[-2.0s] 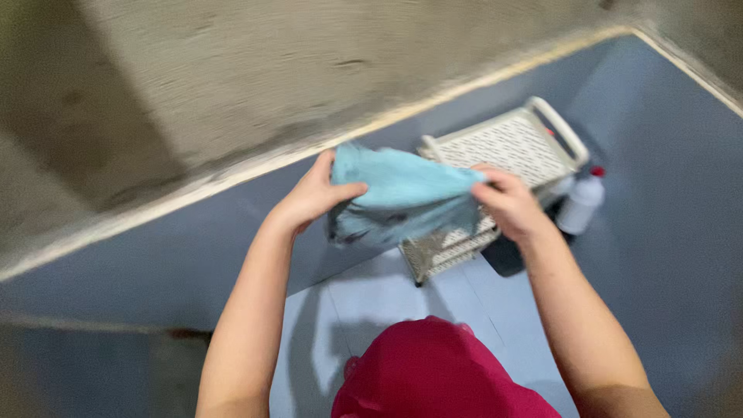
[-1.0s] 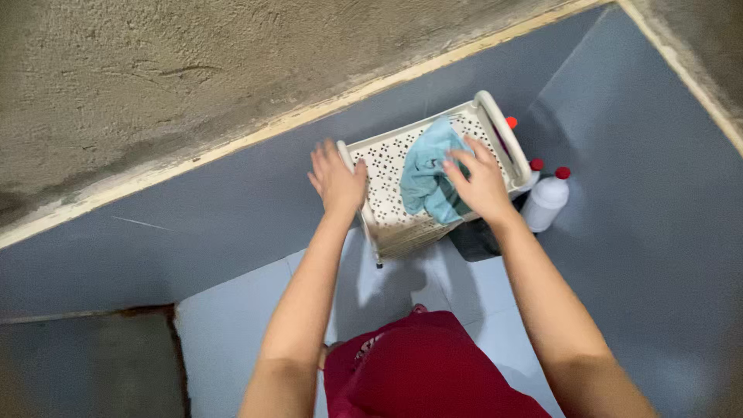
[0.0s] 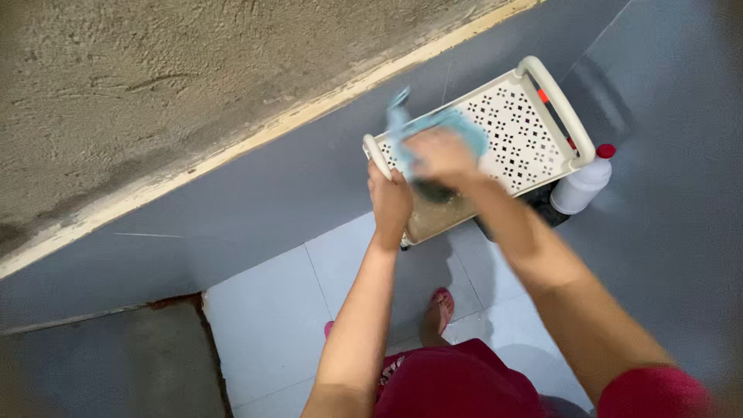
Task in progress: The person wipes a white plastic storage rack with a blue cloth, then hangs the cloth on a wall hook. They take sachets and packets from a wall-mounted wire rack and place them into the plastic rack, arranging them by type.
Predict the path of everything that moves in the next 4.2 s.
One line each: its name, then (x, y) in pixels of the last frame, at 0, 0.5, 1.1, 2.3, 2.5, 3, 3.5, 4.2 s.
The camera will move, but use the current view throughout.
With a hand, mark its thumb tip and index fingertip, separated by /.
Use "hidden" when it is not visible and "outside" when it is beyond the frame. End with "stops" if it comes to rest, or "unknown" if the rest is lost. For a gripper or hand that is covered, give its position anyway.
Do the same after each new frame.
blue cloth: (441, 134) (429, 171) (435, 171) (499, 208) (602, 130) (539, 75) (528, 126) (443, 168)
left hand: (394, 172)/(371, 157) (392, 172)/(370, 155) (398, 169)/(372, 158) (393, 166)/(370, 153) (398, 167)/(370, 150) (395, 173)/(373, 149) (397, 167)/(373, 143) (396, 156)/(369, 143)
right hand: (421, 168)/(414, 143) (406, 196)/(402, 176) (431, 199)/(426, 186) (518, 236)/(505, 220) (606, 158)/(618, 139) (544, 81)/(553, 59) (459, 128)/(461, 109) (427, 213)/(411, 202)

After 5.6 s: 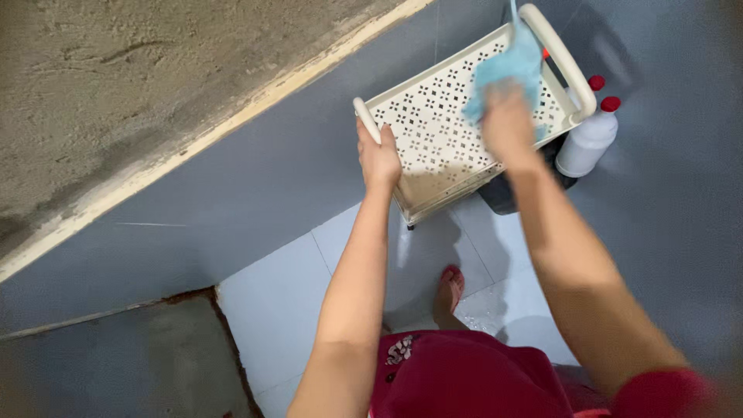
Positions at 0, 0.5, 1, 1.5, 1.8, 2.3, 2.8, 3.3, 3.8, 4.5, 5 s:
blue cloth: (506, 79) (553, 179) (421, 214) (526, 123) (411, 139) (516, 187) hidden hidden hidden (461, 197) (501, 194)
left hand: (387, 127)/(356, 115) (395, 128)/(363, 115) (392, 129)/(365, 116) (397, 133)/(368, 119) (398, 134)/(373, 117) (400, 129)/(374, 112) (409, 127)/(386, 111) (415, 127)/(393, 109) (417, 126)/(395, 112) (431, 124)/(407, 109) (416, 124)/(395, 107)
right hand: (488, 115)/(485, 87) (563, 168)/(569, 160) (483, 155)/(475, 150) (469, 149)/(465, 143) (456, 155)/(454, 149) (508, 146)/(509, 136) (457, 151)/(463, 139) (482, 139)/(488, 128) (506, 155)/(505, 153) (433, 163)/(438, 153) (485, 169)/(488, 168)

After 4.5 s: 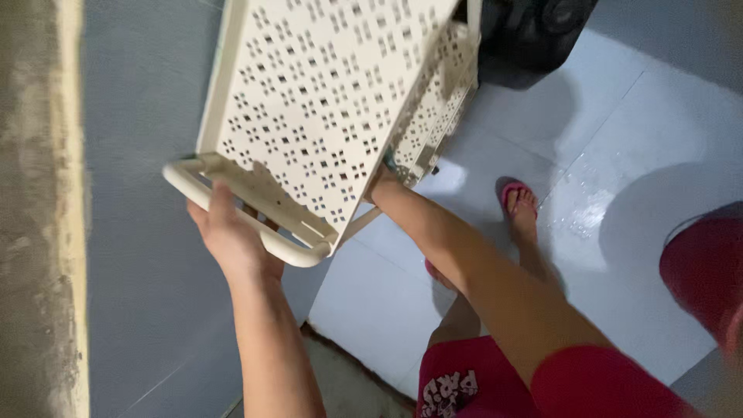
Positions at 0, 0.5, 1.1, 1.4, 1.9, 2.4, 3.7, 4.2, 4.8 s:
blue cloth: (391, 159) (430, 124) (488, 73) (433, 119) (429, 125) (445, 98) (400, 151) (401, 147) (401, 141)
left hand: (222, 183)/(197, 170) (216, 188)/(190, 174) (218, 190)/(190, 174) (218, 190)/(191, 172) (224, 190)/(196, 174) (225, 181)/(198, 167) (279, 277)/(299, 297) (320, 271)/(328, 288) (294, 263)/(301, 254)
right hand: (331, 149)/(330, 129) (397, 103)/(400, 97) (495, 80)/(515, 53) (408, 144)/(436, 123) (419, 117)/(465, 99) (429, 99)/(477, 77) (380, 156)/(383, 158) (366, 150)/(373, 145) (381, 149)/(379, 143)

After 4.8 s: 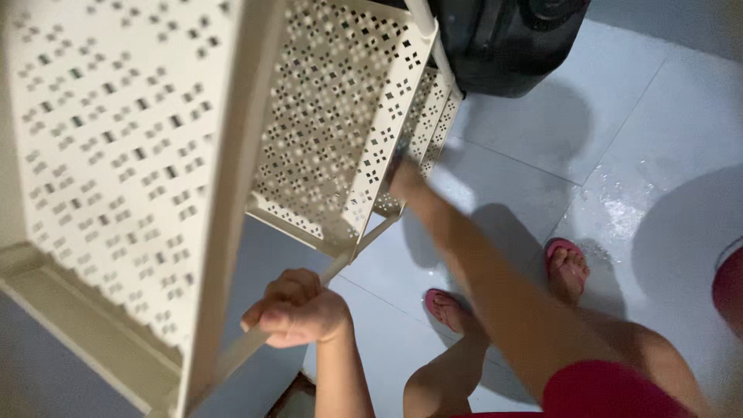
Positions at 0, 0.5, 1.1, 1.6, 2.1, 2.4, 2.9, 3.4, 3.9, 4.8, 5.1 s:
blue cloth: (402, 154) (482, 206) outside (206, 212) outside outside (205, 102) outside outside (313, 42) (318, 24)
left hand: (265, 321)/(275, 307) (327, 265)/(325, 249) (345, 242)/(328, 230) (368, 228)/(347, 219) (365, 230)/(346, 219) (376, 230)/(365, 221) (379, 218)/(359, 207) (367, 227)/(352, 216) (367, 229)/(359, 219) (354, 261)/(317, 244) (200, 218)/(158, 246)
right hand: (380, 164)/(378, 158) (505, 218)/(499, 186) (188, 3)/outside (235, 238)/(205, 223) outside outside (246, 143)/(201, 124) (233, 15)/outside outside (359, 81)/outside outside

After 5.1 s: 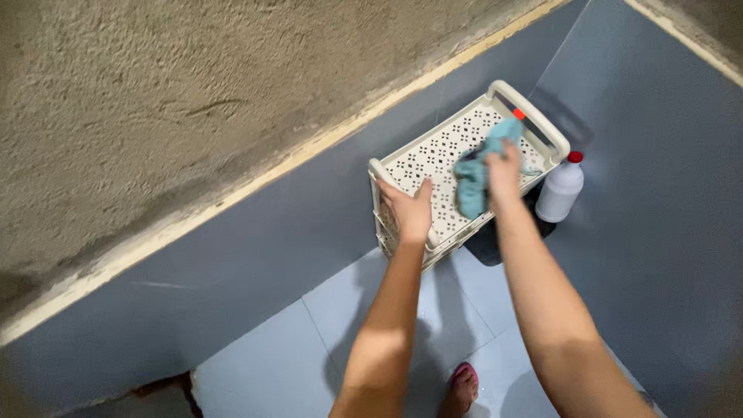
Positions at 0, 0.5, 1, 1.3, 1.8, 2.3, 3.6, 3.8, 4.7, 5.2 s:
blue cloth: (482, 168) (463, 132) (395, 166) (419, 203) (514, 184) (506, 215) (435, 258) (446, 257) (320, 305) (173, 361)
left hand: (425, 184)/(376, 179) (415, 199)/(380, 184) (407, 185)/(384, 177) (399, 184)/(379, 179) (394, 184)/(374, 180) (393, 182)/(373, 179) (393, 182)/(373, 178) (394, 181)/(371, 175) (324, 260)/(320, 255) (148, 307)/(153, 293)
right hand: (489, 158)/(497, 139) (462, 116)/(476, 97) (390, 182)/(385, 172) (396, 189)/(386, 185) (490, 202)/(487, 193) (514, 216)/(499, 195) (436, 257)/(429, 234) (455, 270)/(446, 250) (355, 326)/(327, 326) (243, 349)/(195, 360)

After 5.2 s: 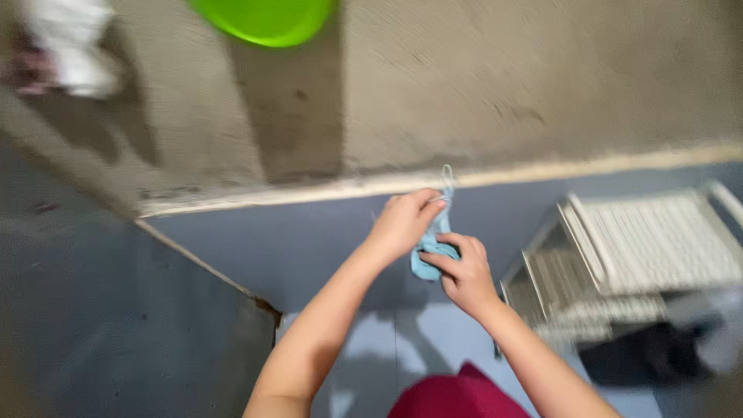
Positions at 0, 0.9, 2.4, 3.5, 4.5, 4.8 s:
blue cloth: (433, 242) (227, 112) outside hidden hidden hidden
left hand: (444, 204)/(437, 202) outside (487, 263)/(511, 236) outside unknown
right hand: (447, 271)/(425, 257) (423, 263)/(396, 242) (578, 223)/(587, 159) unknown

